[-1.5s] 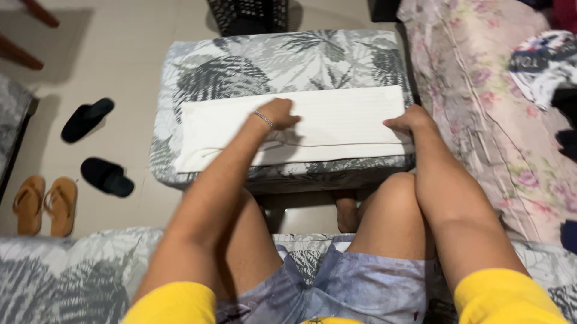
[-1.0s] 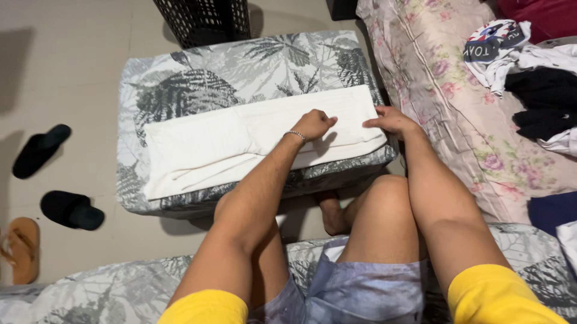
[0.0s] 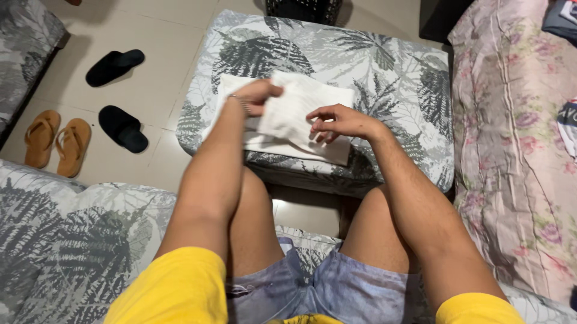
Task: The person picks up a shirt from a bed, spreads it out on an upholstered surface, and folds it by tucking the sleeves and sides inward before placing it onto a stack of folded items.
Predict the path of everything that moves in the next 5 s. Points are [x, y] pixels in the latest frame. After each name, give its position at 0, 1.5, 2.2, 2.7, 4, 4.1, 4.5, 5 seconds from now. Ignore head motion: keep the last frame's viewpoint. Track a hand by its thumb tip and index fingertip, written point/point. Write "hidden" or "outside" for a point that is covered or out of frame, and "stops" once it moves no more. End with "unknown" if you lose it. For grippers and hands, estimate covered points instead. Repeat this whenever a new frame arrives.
white shirt: [288, 117] [272, 119] [264, 117] stops
left hand: [283, 91]/[288, 88] [236, 95]/[225, 71] [280, 146]/[277, 136] [294, 160]/[291, 154] [301, 155]/[295, 154] [302, 155]/[296, 154] [302, 152]/[298, 152] [299, 156]/[296, 152]
right hand: [313, 125]/[308, 119] [323, 130]/[322, 114] [308, 161]/[317, 154] [311, 159]/[320, 142] [316, 157]/[323, 126] [315, 157]/[320, 126] [314, 159]/[315, 130] [318, 155]/[311, 130]

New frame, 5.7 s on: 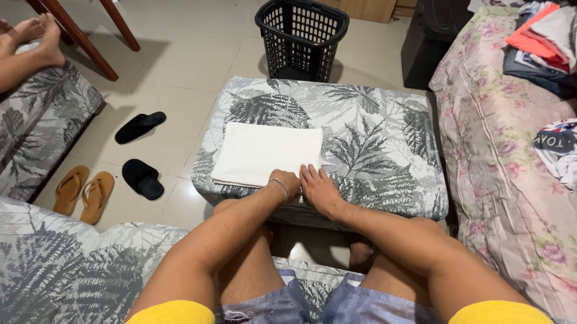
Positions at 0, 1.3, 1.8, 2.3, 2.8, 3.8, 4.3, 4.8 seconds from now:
left hand: [291, 196]/[290, 189] [280, 153]/[277, 151] [266, 137]/[246, 123] [267, 142]/[245, 129] [268, 142]/[245, 129] [264, 142]/[243, 127] [285, 138]/[270, 125] [297, 131]/[301, 142]
right hand: [315, 190]/[304, 170] [327, 144]/[332, 138] [308, 131]/[309, 126] [309, 128]/[311, 129] [309, 126]/[310, 125] [318, 144]/[331, 151] [309, 158]/[315, 160] [291, 152]/[288, 143]

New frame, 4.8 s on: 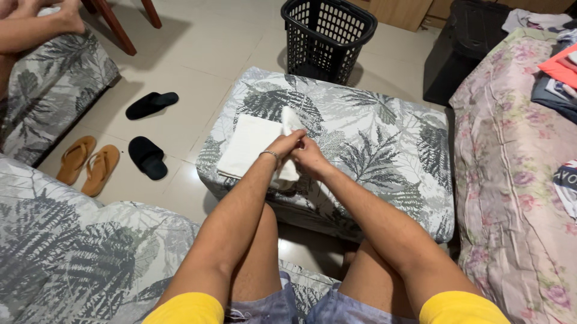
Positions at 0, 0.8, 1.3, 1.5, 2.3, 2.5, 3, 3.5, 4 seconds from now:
white shirt: [260, 148] [255, 148] [254, 153] [255, 152] [323, 137] [358, 145] [369, 213] [491, 315] outside
left hand: [302, 132]/[304, 144] [291, 141]/[292, 146] [286, 137]/[287, 148] [284, 135]/[288, 145] [308, 107]/[326, 115] [298, 125]/[323, 127] [317, 205]/[339, 202] [437, 283]/[455, 280] outside
right hand: [292, 153]/[290, 143] [276, 201]/[272, 202] [275, 223]/[267, 209] [270, 227]/[261, 213] [300, 172]/[278, 171] [383, 170]/[362, 146] [442, 205]/[407, 178] outside outside

